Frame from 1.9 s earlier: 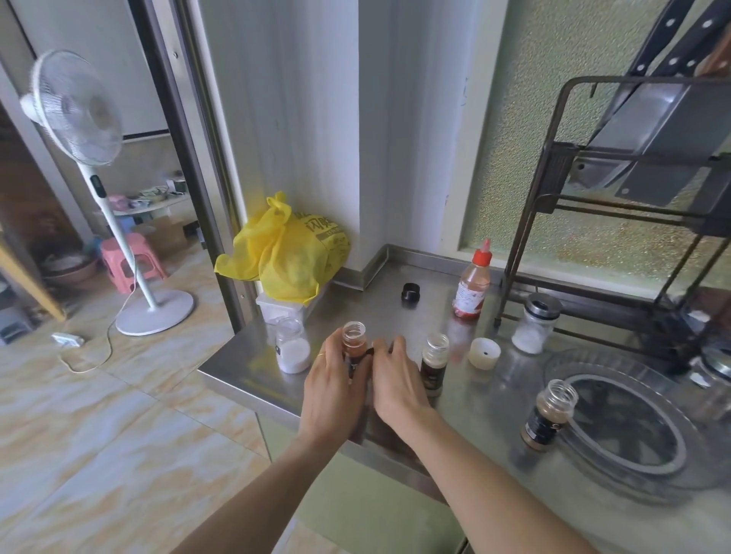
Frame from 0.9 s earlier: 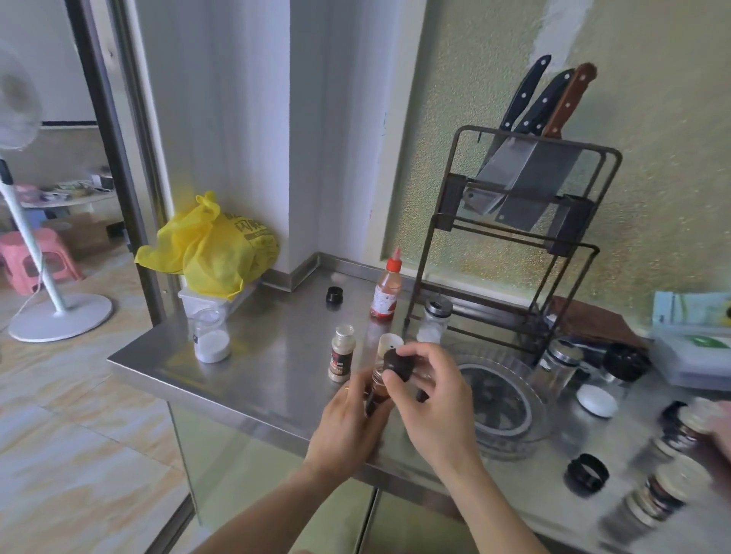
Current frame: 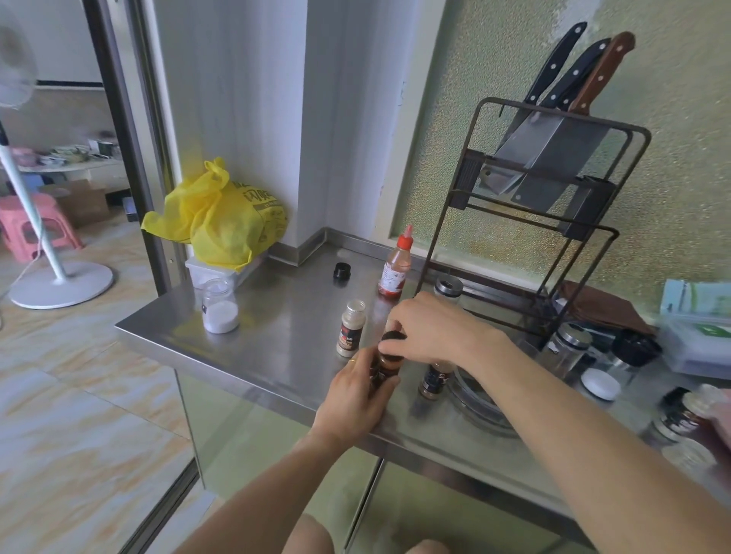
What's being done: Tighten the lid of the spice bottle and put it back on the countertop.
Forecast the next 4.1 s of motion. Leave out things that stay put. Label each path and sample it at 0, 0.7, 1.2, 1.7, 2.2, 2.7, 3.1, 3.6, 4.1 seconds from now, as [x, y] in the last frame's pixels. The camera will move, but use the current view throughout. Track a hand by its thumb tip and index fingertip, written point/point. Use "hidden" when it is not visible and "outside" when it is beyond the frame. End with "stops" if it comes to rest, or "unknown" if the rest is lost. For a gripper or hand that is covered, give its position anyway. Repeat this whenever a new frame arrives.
clear bottle of white seasoning: [219, 310] [219, 310] [219, 310] [219, 310] [219, 310] [219, 310] [225, 298] [374, 318] [449, 362]
beige bottle cap: [398, 322] [398, 322] [398, 322] [398, 322] [398, 322] [394, 319] [408, 271] [406, 261] [483, 301]
left hand: [397, 376]/[387, 354] [396, 376]/[385, 357] [396, 374]/[386, 355] [396, 379]/[384, 359] [370, 365]/[361, 352] [253, 306]/[201, 284] [248, 297]/[219, 292] [403, 339]/[371, 296] [458, 341]/[473, 344]
right hand: [383, 349]/[393, 338] [383, 349]/[380, 319] [386, 351]/[393, 336] [467, 294]/[452, 292] [415, 315]/[405, 296] [398, 321]/[388, 319] [387, 270]/[395, 269] [419, 284]/[402, 229] [510, 321]/[456, 259]

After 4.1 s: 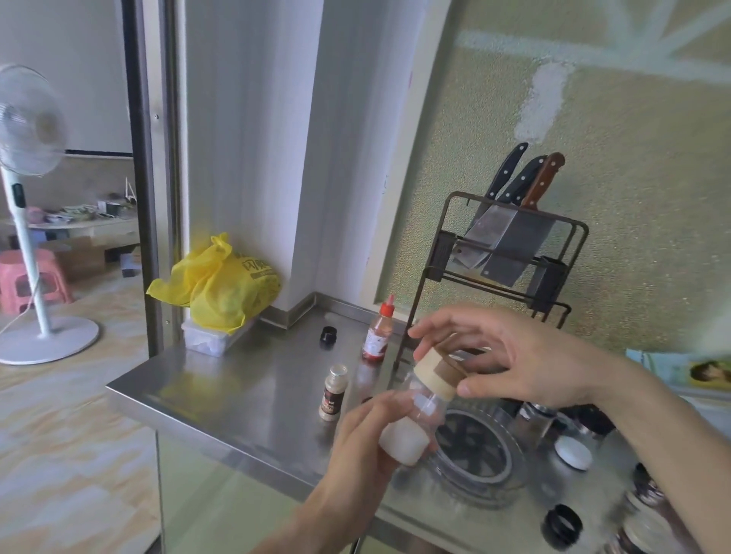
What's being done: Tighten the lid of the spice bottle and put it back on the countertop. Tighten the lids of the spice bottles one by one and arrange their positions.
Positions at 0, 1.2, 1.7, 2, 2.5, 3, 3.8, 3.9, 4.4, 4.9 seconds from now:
clear bottle of white seasoning: [412, 426] [430, 428] [446, 435] [447, 435] [441, 438] [402, 415] [274, 389] [272, 395] stops
beige bottle cap: [439, 372] [472, 380] [480, 382] [481, 384] [473, 387] [423, 358] [276, 365] stops
left hand: [417, 407]/[434, 410] [434, 380]/[468, 411] [447, 388]/[484, 411] [457, 403]/[477, 399] [451, 407]/[472, 402] [421, 417]/[398, 386] [291, 392]/[273, 372] [299, 387]/[271, 348] [344, 408]/[356, 356] [348, 392]/[339, 355]
right hand: [462, 390]/[416, 337] [470, 415]/[451, 370] [463, 398]/[454, 377] [474, 414]/[458, 380] [465, 410]/[453, 380] [425, 388]/[406, 335] [387, 356]/[376, 343] [371, 347]/[361, 336] [349, 336]/[321, 322] [334, 343]/[333, 330]

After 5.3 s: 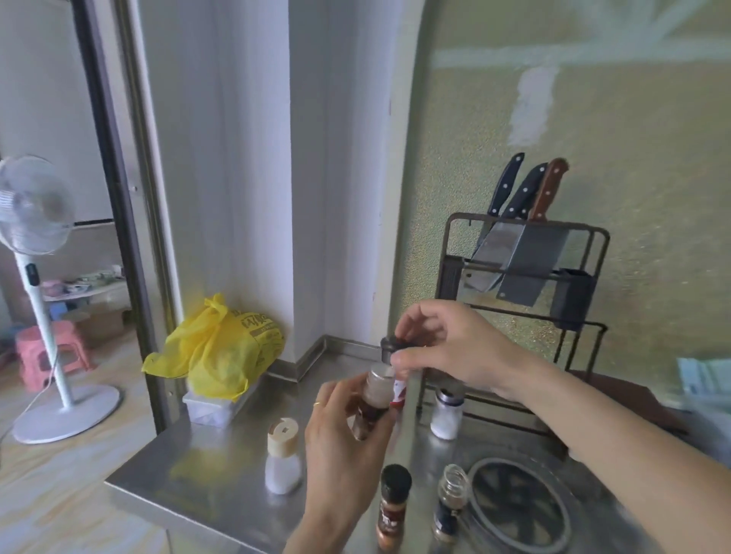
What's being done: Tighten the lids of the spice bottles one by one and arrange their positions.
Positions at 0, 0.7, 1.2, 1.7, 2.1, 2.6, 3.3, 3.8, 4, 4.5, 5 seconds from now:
pale spice bottle with dark label: [375, 400] [577, 516] [591, 540] [585, 547] [542, 528] [361, 433] [367, 458] [372, 476] stops
black bottle cap: [393, 348] [629, 481] [642, 513] [626, 514] [570, 491] [367, 407] [369, 428] [371, 442] stops
brown spice bottle with dark label: [450, 504] [450, 504] [450, 504] [450, 504] [450, 504] [450, 504] [450, 504] [450, 504] [461, 515] [566, 500] [621, 522]
black bottle cap: outside outside outside outside outside outside outside outside outside [661, 465] [669, 484]
left hand: [393, 418]/[381, 381] [584, 502]/[597, 500] [604, 535]/[596, 517] [592, 544]/[592, 522] [571, 548]/[532, 487] [375, 432]/[355, 407] [375, 438]/[375, 396] [462, 501]/[472, 462] [473, 491]/[476, 463] [594, 501]/[557, 447] [636, 499]/[647, 500]
right hand: [394, 366]/[400, 341] [624, 496]/[601, 457] [651, 531]/[607, 479] [638, 547]/[596, 491] [572, 511]/[537, 454] [565, 485]/[538, 441] [628, 538]/[600, 493] outside outside [626, 467]/[641, 448] [680, 510]/[659, 454]

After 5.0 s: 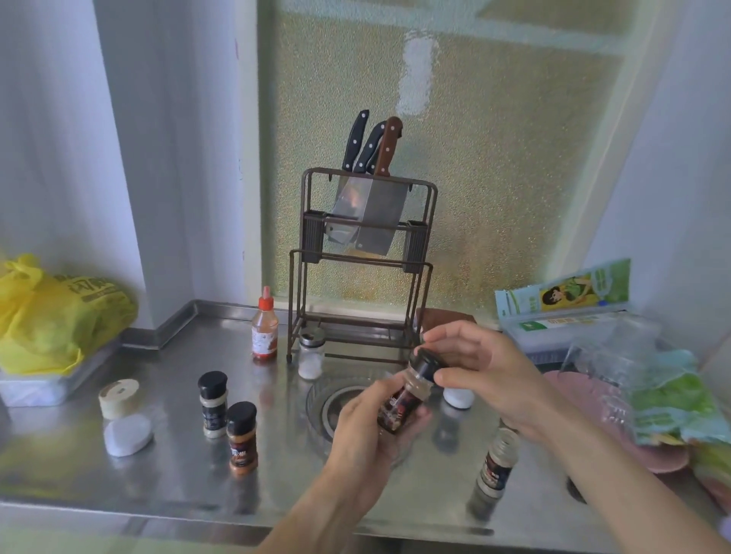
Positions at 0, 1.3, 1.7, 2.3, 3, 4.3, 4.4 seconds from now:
brown spice bottle with dark label: [404, 402] [412, 427] [413, 437] [447, 433] [446, 439] stops
black bottle cap: [426, 364] [436, 396] [435, 404] [453, 404] stops
black bottle cap: [574, 490] [574, 490] [574, 490] [574, 490] [595, 477] [574, 429] [571, 421]
left hand: [408, 381]/[421, 382] [416, 409]/[421, 407] [422, 424]/[415, 415] [446, 444]/[451, 415] [547, 428]/[546, 404] [565, 419]/[555, 382] [569, 417]/[578, 384]
right hand: [437, 383]/[427, 346] [433, 414]/[424, 386] [431, 421]/[428, 400] [455, 413]/[448, 390] [592, 467]/[577, 436] [566, 438]/[549, 423] [565, 439]/[557, 420]

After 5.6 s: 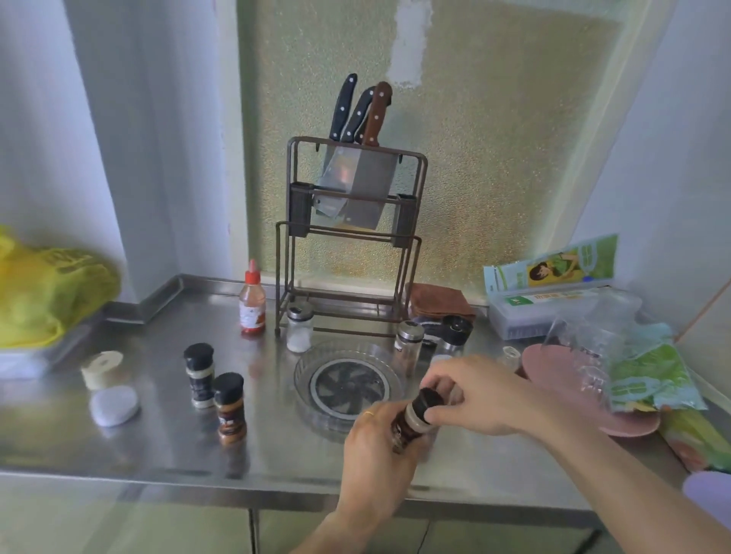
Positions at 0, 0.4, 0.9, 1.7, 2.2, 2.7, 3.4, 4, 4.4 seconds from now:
cream spice bottle with dark label: [408, 426] [359, 423] [325, 415] [271, 351] [268, 371] stops
black bottle cap: [428, 403] [374, 400] [334, 390] [279, 325] [267, 345] stops
beige spice bottle with dark label: [509, 360] [509, 360] [509, 360] [509, 360] [509, 360] [509, 360] [506, 364] [531, 364] [478, 368]
black bottle cap: [504, 364] [504, 364] [504, 364] [504, 364] [504, 364] hidden hidden [535, 331] [490, 320]
left hand: [432, 438]/[420, 413] [382, 432]/[366, 408] [339, 426]/[326, 406] [301, 411]/[266, 379] [303, 410]/[293, 385] [513, 417]/[499, 380] [510, 379]/[500, 361] [544, 379]/[536, 367] [492, 383]/[476, 368]
right hand: [423, 413]/[420, 392] [358, 411]/[362, 381] [324, 410]/[324, 380] [264, 338]/[274, 310] [278, 340]/[287, 304] [513, 346]/[518, 329] [506, 366]/[504, 367] [544, 331]/[547, 321] [507, 341]/[484, 308]

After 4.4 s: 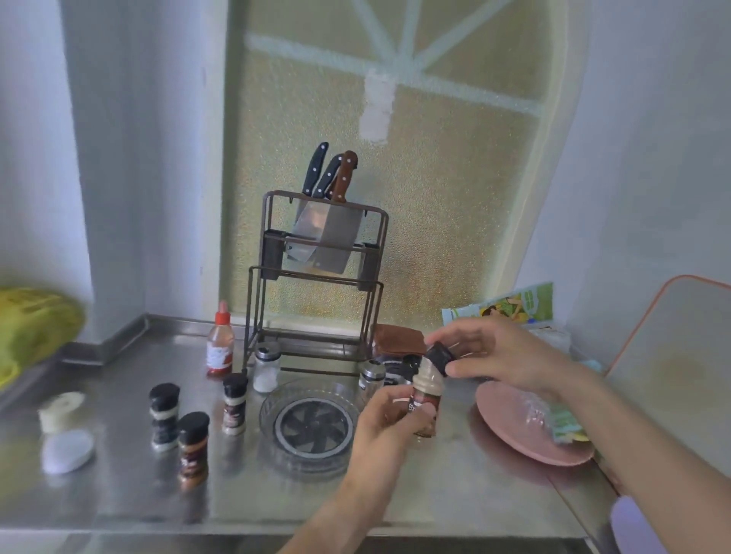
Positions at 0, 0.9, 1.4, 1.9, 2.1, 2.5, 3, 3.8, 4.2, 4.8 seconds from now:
beige spice bottle with dark label: [425, 399] [283, 418] [279, 425] [283, 429] [284, 428] [289, 434] [303, 457] [469, 465] stops
black bottle cap: [440, 358] [310, 389] [308, 396] [310, 401] [309, 401] [306, 401] [321, 420] [481, 436] stops
left hand: [435, 411]/[424, 400] [280, 405]/[303, 409] [278, 412]/[295, 414] [281, 415]/[301, 418] [280, 417]/[302, 418] [282, 422]/[304, 425] [310, 462]/[309, 446] [383, 485]/[383, 474] [349, 475]/[348, 460] [174, 375]/[167, 359]
right hand: [448, 375]/[429, 346] [288, 386]/[295, 373] [292, 387]/[302, 378] [295, 391]/[304, 381] [295, 396]/[305, 390] [298, 419]/[296, 391] [290, 451]/[297, 445] [463, 451]/[476, 450] [465, 453]/[498, 437] [260, 394]/[275, 371]

